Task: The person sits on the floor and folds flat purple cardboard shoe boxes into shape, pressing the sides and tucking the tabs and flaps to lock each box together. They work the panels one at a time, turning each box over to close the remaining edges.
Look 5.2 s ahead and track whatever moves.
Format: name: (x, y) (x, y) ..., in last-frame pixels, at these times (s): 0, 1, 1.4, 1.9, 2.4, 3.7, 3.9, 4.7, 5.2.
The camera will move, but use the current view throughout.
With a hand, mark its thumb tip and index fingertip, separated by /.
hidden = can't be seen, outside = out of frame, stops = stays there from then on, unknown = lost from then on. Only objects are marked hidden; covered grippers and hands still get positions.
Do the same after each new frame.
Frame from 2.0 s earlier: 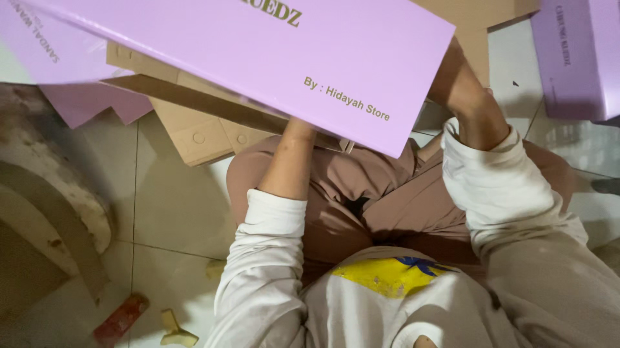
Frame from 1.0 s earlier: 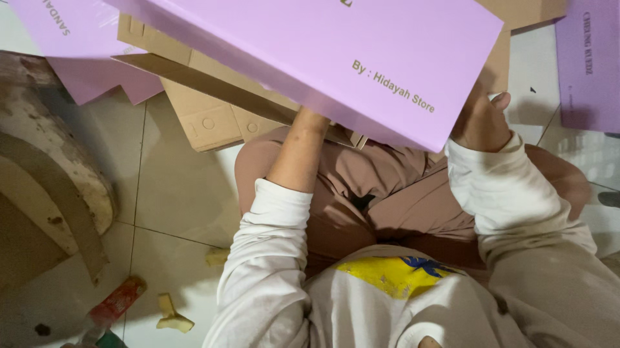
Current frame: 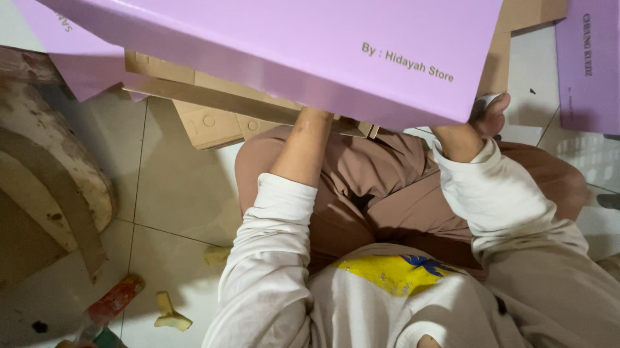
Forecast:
purple cardboard shoe box: (286, 53) (271, 62) (257, 54) (257, 52) (268, 55) (395, 66) (394, 69) (473, 22) (451, 35)
left hand: (361, 54)/(361, 49) (364, 75)/(362, 70) (356, 71)/(353, 65) (385, 73)/(386, 63) (408, 101)/(410, 89) unknown
right hand: (456, 90)/(419, 54) (463, 93)/(430, 53) (453, 92)/(425, 53) (473, 99)/(437, 64) (504, 94)/(463, 70) outside outside (570, 32)/outside (527, 54)/(546, 34)

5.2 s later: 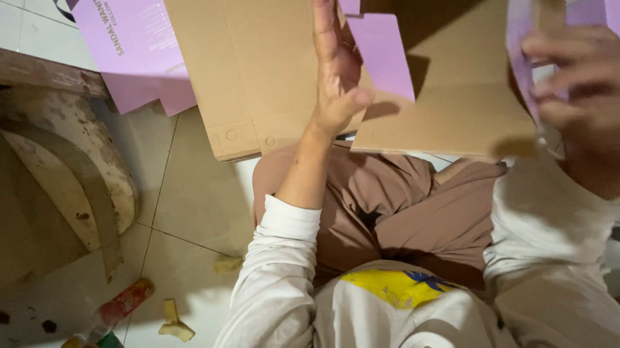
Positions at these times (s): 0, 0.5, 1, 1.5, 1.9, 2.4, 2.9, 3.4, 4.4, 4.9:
purple cardboard shoe box: (450, 68) (432, 65) (449, 42) (431, 43) (474, 58) (473, 53) (431, 58) (421, 42) (440, 49) (433, 67)
left hand: (372, 97)/outside (390, 50)/(330, 9) (379, 44)/(353, 1) (370, 43)/(346, 2) (379, 58)/(379, 9) (419, 89)/(424, 73) (366, 64)/(368, 47) (390, 54)/(375, 44) (375, 83)/(374, 75) (379, 100)/(380, 98)
right hand: (522, 85)/(537, 69) (523, 66)/outside (433, 105)/(450, 45) (401, 118)/(395, 81) (433, 72)/(433, 46) (437, 72)/(440, 56) (471, 91)/(459, 53) (439, 71)/(460, 55) (543, 29)/(541, 32) (544, 55)/(533, 41)

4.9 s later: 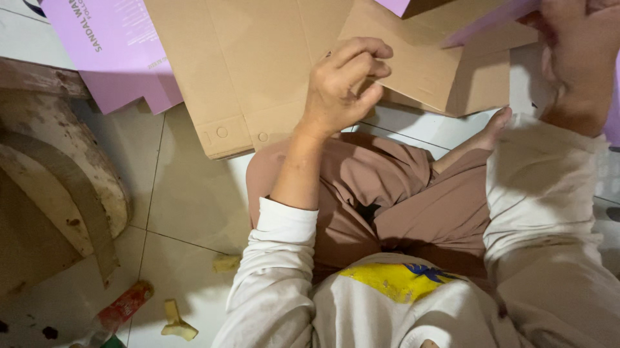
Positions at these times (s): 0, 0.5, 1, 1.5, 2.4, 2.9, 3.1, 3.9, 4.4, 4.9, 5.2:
purple cardboard shoe box: (431, 39) (439, 33) (372, 29) (468, 26) (499, 53) (478, 32) (481, 34) (490, 51) (490, 45) (470, 30) (461, 31)
left hand: (374, 77)/(375, 74) (407, 66)/(404, 61) (418, 64)/(405, 53) (396, 49)/(391, 10) (388, 54)/(379, 29) (399, 44)/(388, 45) (389, 45)/(383, 44) (399, 48)/(397, 34) (424, 67)/(407, 8) (430, 53)/(403, 7) (417, 42)/(397, 10)
right hand: (552, 20)/(540, 5) (461, 60)/(480, 55) (462, 61)/(465, 54) (532, 36)/(539, 28) (464, 46)/(466, 38) (410, 41)/(418, 35) (407, 38)/(414, 40) (437, 51)/(442, 38) (480, 77)/(480, 47) (458, 78)/(449, 61) (451, 71)/(430, 60)

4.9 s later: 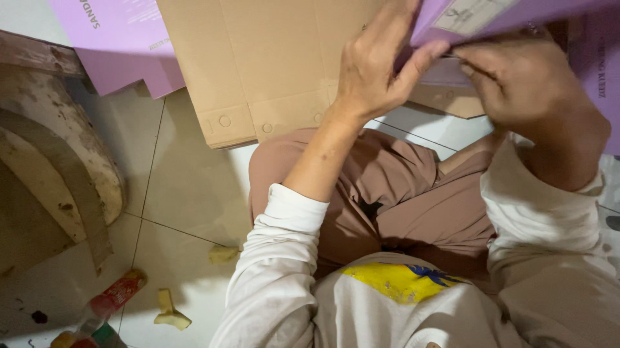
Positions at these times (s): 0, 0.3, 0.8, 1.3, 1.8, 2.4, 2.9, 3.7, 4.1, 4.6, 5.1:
purple cardboard shoe box: (484, 24) (475, 25) (463, 32) (496, 35) (465, 32) (485, 40) (491, 31) (489, 36) (488, 38) (500, 36) (470, 36)
left hand: (442, 46)/outside (428, 34)/outside (411, 23)/outside (436, 53)/outside (412, 21)/outside (456, 41)/outside (446, 58)/(436, 32) (433, 59)/(417, 47) (433, 58)/(415, 47) (442, 57)/(411, 5) (395, 35)/(393, 12)
right hand: (467, 74)/(459, 56) (461, 66)/(441, 53) (433, 74)/(428, 53) (450, 79)/(440, 67) (432, 91)/(427, 92) (504, 44)/(493, 20) (488, 27)/(481, 23) (482, 41)/(480, 36) (460, 67)/(468, 45) (454, 76)/(447, 62) (426, 89)/(418, 71)

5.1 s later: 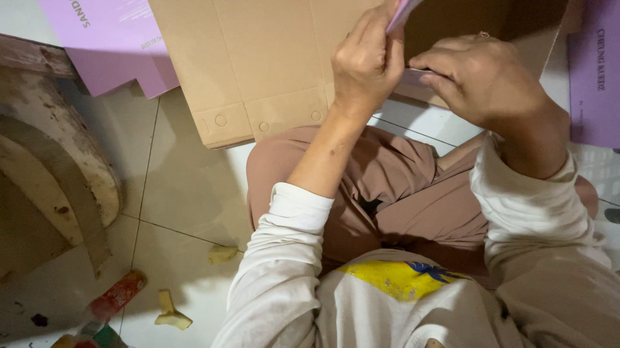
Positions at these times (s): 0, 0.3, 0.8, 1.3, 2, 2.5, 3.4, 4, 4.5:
purple cardboard shoe box: (470, 29) (475, 25) (451, 28) (427, 26) (360, 36) (369, 33) (363, 42) (347, 60) (349, 63)
left hand: (393, 28)/(391, 4) (413, 32)/outside (370, 7)/(363, 18) outside/(302, 14) (407, 50)/(408, 42) (407, 47)/(417, 40) (416, 53)/(421, 47) (427, 54)/(430, 50) (431, 54)/(429, 41)
right hand: (425, 83)/(417, 65) (434, 80)/(435, 71) (426, 84)/(415, 67) (435, 62)/(430, 62) (461, 54)/(451, 58) (453, 39)/(461, 42) (423, 58)/(443, 62) (438, 69)/(445, 74) (446, 74)/(451, 73)

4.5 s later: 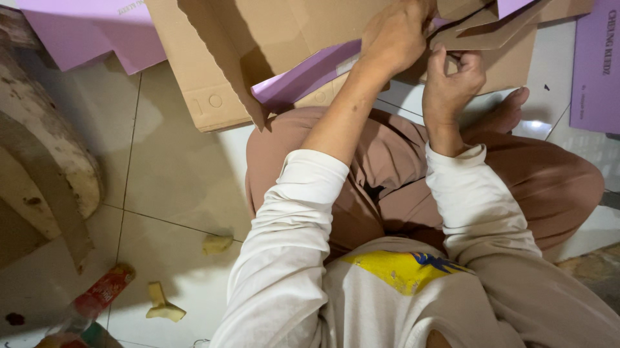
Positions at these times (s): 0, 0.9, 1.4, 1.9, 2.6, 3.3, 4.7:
purple cardboard shoe box: (339, 34) (341, 37) (340, 37) (339, 37) (337, 40) (331, 39) (329, 42)
left hand: (427, 25)/(425, 10) (430, 28)/(427, 26) (444, 16)/(440, 7) (443, 17)/(442, 8) (445, 22)/(444, 13) (406, 17)/(410, 2) (414, 23)/(415, 10)
right hand: (441, 47)/(447, 47) (442, 44)/(450, 44) (448, 45)/(456, 39) (459, 40)/(463, 45) (453, 46)/(457, 49) (439, 41)/(437, 43) (430, 36)/(435, 38)

